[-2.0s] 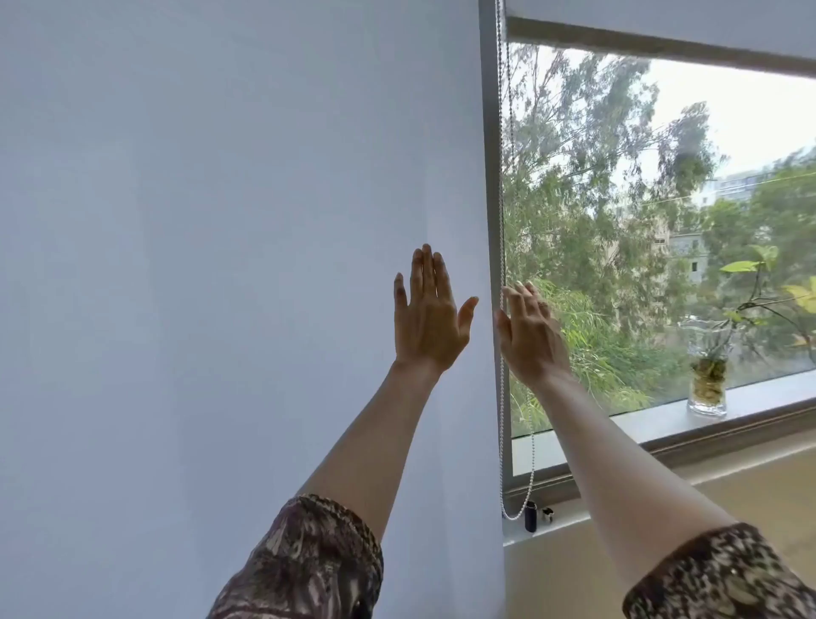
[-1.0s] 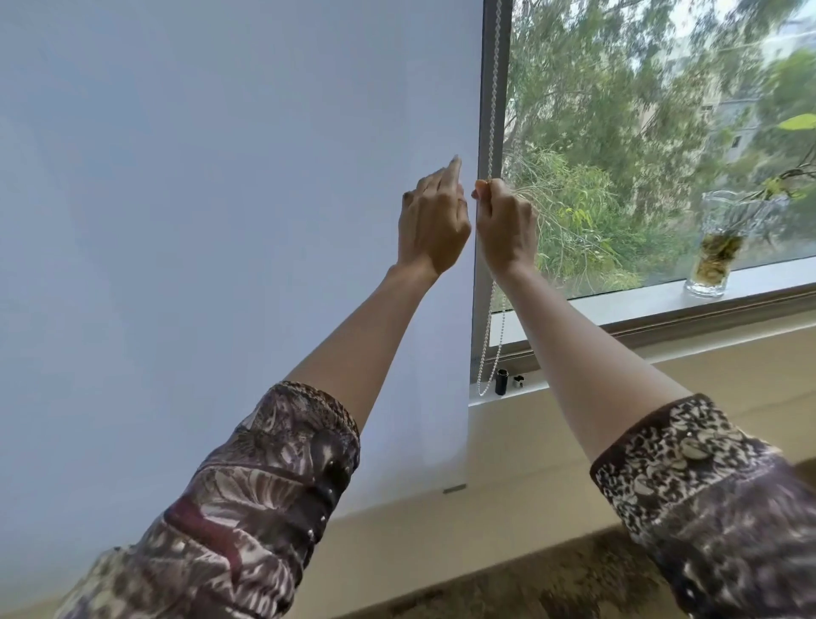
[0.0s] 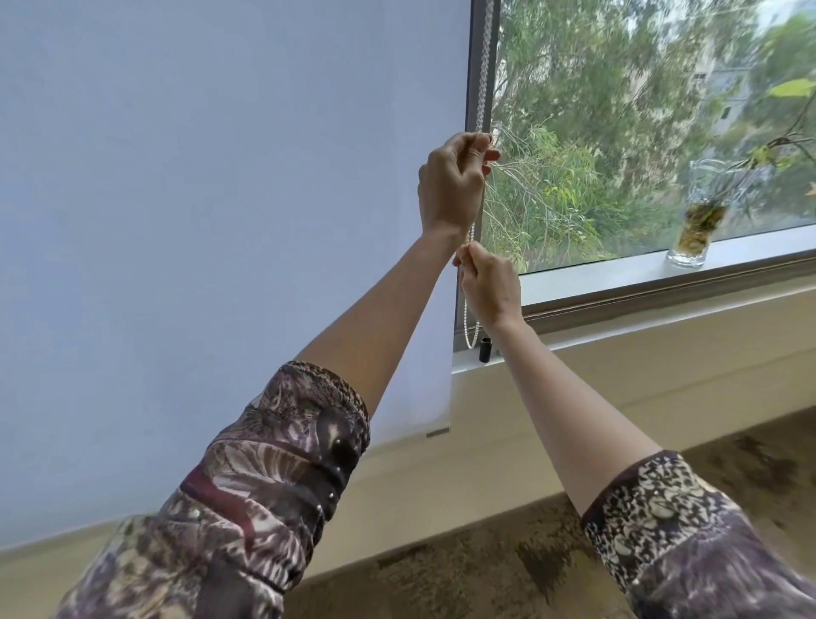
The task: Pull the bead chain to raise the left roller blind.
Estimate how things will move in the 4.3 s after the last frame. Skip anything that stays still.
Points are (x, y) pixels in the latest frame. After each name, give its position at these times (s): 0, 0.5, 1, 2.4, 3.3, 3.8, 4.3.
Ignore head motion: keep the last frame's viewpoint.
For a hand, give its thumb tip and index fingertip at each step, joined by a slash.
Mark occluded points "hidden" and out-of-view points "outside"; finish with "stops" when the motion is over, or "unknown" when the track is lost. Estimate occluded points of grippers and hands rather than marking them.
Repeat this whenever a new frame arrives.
white roller blind: (223, 236) (216, 231) (217, 231) (224, 205) (224, 167) (206, 141) (188, 124)
white bead chain: (482, 179) (450, 186) (431, 193) (472, 159) (472, 150) (468, 144) (448, 148)
left hand: (479, 143)/(490, 149) (454, 185)/(466, 191) (433, 228)/(449, 236) (445, 316)/(451, 314) (454, 180)/(457, 178) (446, 212)/(456, 216) (433, 257)/(443, 259)
right hand: (466, 247)/(461, 266) (444, 290)/(440, 310) (446, 317)/(439, 309) (461, 155)/(449, 165) (451, 286)/(443, 301) (439, 334)/(433, 343) (454, 132)/(446, 129)

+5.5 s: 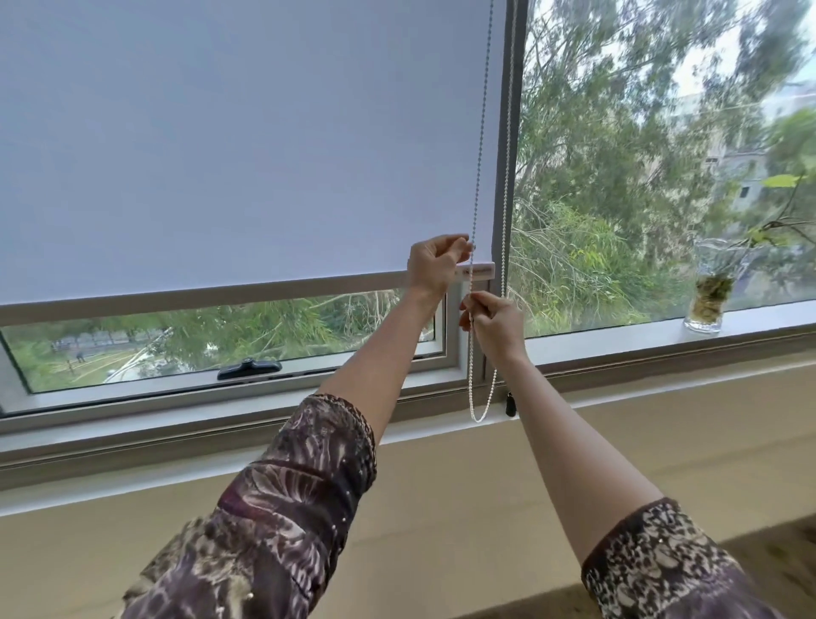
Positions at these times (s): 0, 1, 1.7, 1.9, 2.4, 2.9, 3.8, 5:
white roller blind: (249, 147) (192, 58) outside outside outside outside outside hidden
white bead chain: (476, 211) (490, 188) (508, 135) (503, 125) (491, 102) (479, 93) (520, 19) (510, 8)
left hand: (462, 245)/(465, 242) (482, 303)/(488, 304) (475, 309)/(472, 281) (489, 203)/(488, 203) (493, 174)/(488, 177) (476, 195)/(482, 201) (461, 209)/(465, 198) (488, 235)/(496, 240)
right hand: (469, 305)/(457, 306) (507, 178)/(492, 178) (507, 214)/(492, 215) (503, 236)/(490, 236) (472, 340)/(459, 349) (504, 280)/(493, 274) (503, 166)/(480, 169) (535, 131)/(498, 137)

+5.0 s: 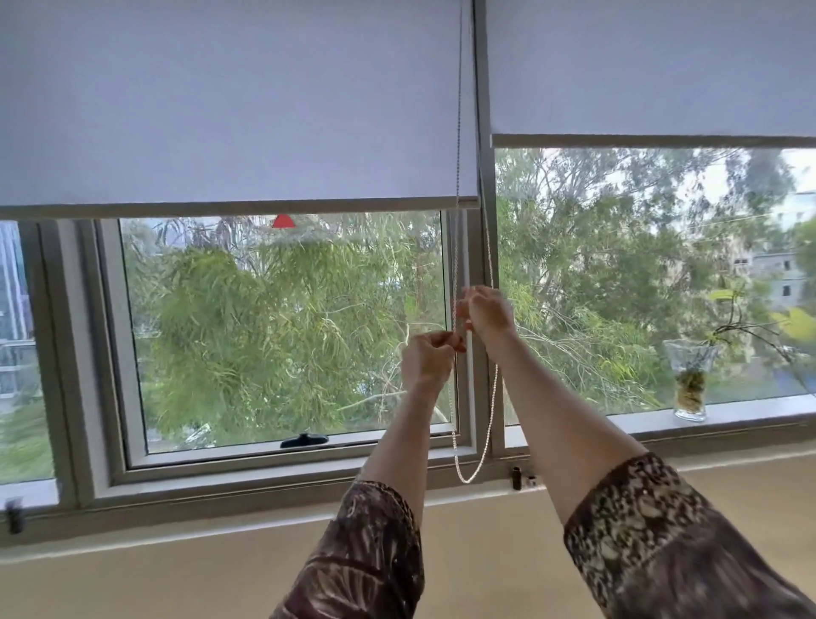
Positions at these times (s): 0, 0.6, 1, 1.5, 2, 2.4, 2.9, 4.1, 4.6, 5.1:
white roller blind: (238, 105) (224, 81) (235, 11) (243, 7) (254, 11) outside outside outside outside outside
white bead chain: (456, 249) (466, 250) (478, 236) (487, 234) (493, 231) (480, 228) (477, 222) (476, 242) (476, 248) (477, 213)
left hand: (455, 340)/(460, 343) (455, 357)/(463, 351) (477, 270)/(489, 276) (485, 297)/(489, 290) (490, 347)/(502, 334) (471, 286)/(481, 289) (474, 278)/(485, 271) (478, 379)/(483, 378) (478, 276)/(479, 282) (473, 301)/(477, 296)
right hand: (470, 296)/(456, 297) (469, 286)/(458, 289) (477, 337)/(464, 339) (503, 336)/(487, 334) (496, 248)/(481, 251) (480, 263)/(467, 265) (473, 348)/(460, 360) (477, 282)/(468, 284) (472, 346)/(462, 350) (475, 395)/(469, 402)

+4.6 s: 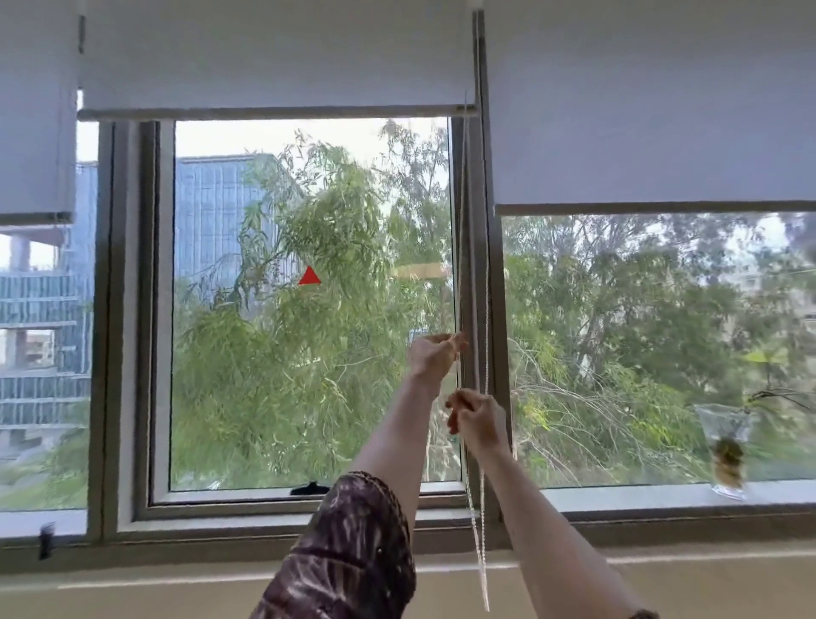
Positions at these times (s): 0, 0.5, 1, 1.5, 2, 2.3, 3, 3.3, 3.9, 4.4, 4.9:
white roller blind: (278, 57) (273, 11) outside (275, 41) (272, 4) outside outside outside (259, 32) hidden hidden
white bead chain: (459, 313) (461, 281) (468, 273) (479, 313) (468, 285) (469, 273) (468, 263) (465, 262) (460, 311) (454, 337) (465, 365)
left hand: (459, 339)/(463, 343) (457, 360)/(462, 356) (462, 417)/(476, 419) (470, 423)/(475, 424) (474, 364)/(478, 367) (471, 370)/(471, 370) (466, 405)/(477, 408) (465, 434)/(471, 439) (456, 458)/(456, 459) (448, 403)/(450, 405) (466, 415)/(470, 417)
right hand: (454, 404)/(445, 407) (457, 453)/(452, 459) (474, 350)/(464, 356) (481, 389)/(475, 392) (469, 434)/(461, 450) (471, 474)/(461, 487) (463, 383)/(454, 393) (461, 406)/(451, 416) (456, 423)/(448, 429) (454, 429)/(444, 434) (465, 444)/(458, 441)

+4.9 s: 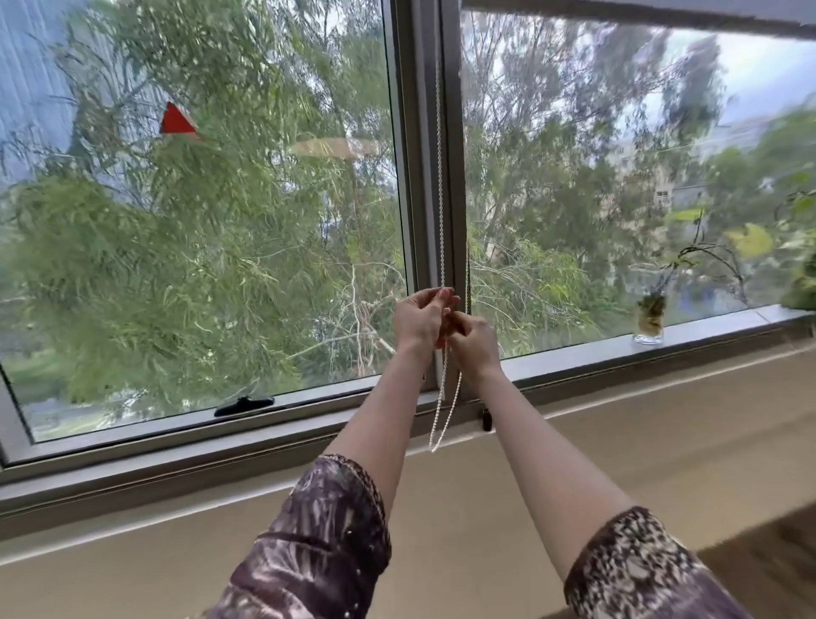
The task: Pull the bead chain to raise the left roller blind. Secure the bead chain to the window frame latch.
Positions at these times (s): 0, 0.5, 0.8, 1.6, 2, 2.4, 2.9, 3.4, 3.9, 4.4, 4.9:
white bead chain: (442, 230) (444, 253) (449, 264) (450, 285) (458, 294) (453, 296) (451, 310) (444, 322) (448, 324) (456, 321) (459, 320)
small black and white chain weight cap: (501, 419) (501, 419) (501, 419) (501, 419) (501, 419) (501, 419) (501, 419) (500, 419) (506, 402) (459, 395) (462, 391)
left hand: (447, 297)/(450, 298) (448, 336)/(454, 333) (456, 346)/(460, 347) (452, 386)/(457, 385) (455, 396)/(459, 392) (454, 385)/(457, 385) (455, 396)/(457, 395) (452, 406)/(453, 405) (451, 411)/(454, 408) (458, 407)/(464, 411) (456, 403)/(456, 399)
right hand: (448, 332)/(437, 330) (456, 360)/(443, 357) (463, 366)/(452, 366) (458, 400)/(447, 399) (463, 408)/(452, 405) (466, 398)/(463, 394) (505, 411)/(502, 407) (503, 420)/(502, 418) (502, 403)/(498, 400) (457, 397)/(456, 387) (463, 393)/(459, 383)

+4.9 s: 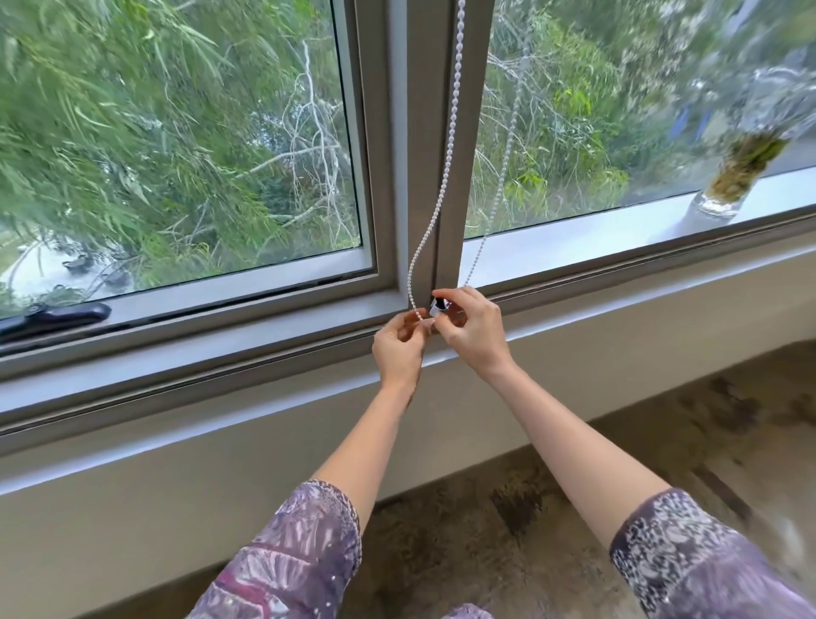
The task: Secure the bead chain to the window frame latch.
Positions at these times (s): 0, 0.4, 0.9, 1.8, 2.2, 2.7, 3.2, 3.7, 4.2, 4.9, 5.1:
white bead chain: (446, 172) (438, 176) (441, 181) (468, 185) (518, 178) (495, 183) (490, 188) (465, 198) (458, 203) stops
black cylindrical chain weight: (470, 333) (470, 333) (470, 333) (470, 333) (470, 333) (470, 333) (462, 334) (437, 343) (426, 348) stops
small black and white chain weight cap: (439, 306) (432, 323) (437, 334) (461, 328) (501, 319) (488, 310) (480, 316) (455, 329) (443, 337) stops
left hand: (426, 325)/(427, 319) (428, 337)/(429, 334) (420, 338)/(421, 327) (455, 342)/(447, 333) (481, 347)/(455, 327) (478, 336)/(465, 330) (474, 336)/(461, 325) (451, 344)/(439, 330) (439, 348)/(430, 337) (438, 346)/(431, 345) (434, 344)/(431, 344)
right hand: (440, 314)/(435, 296) (431, 331)/(426, 315) (439, 341)/(428, 330) (465, 337)/(459, 321) (501, 325)/(497, 309) (490, 316)/(485, 301) (483, 323)/(474, 310) (457, 334)/(451, 321) (444, 342)/(440, 325) (438, 335)/(446, 338) (436, 330)/(451, 340)

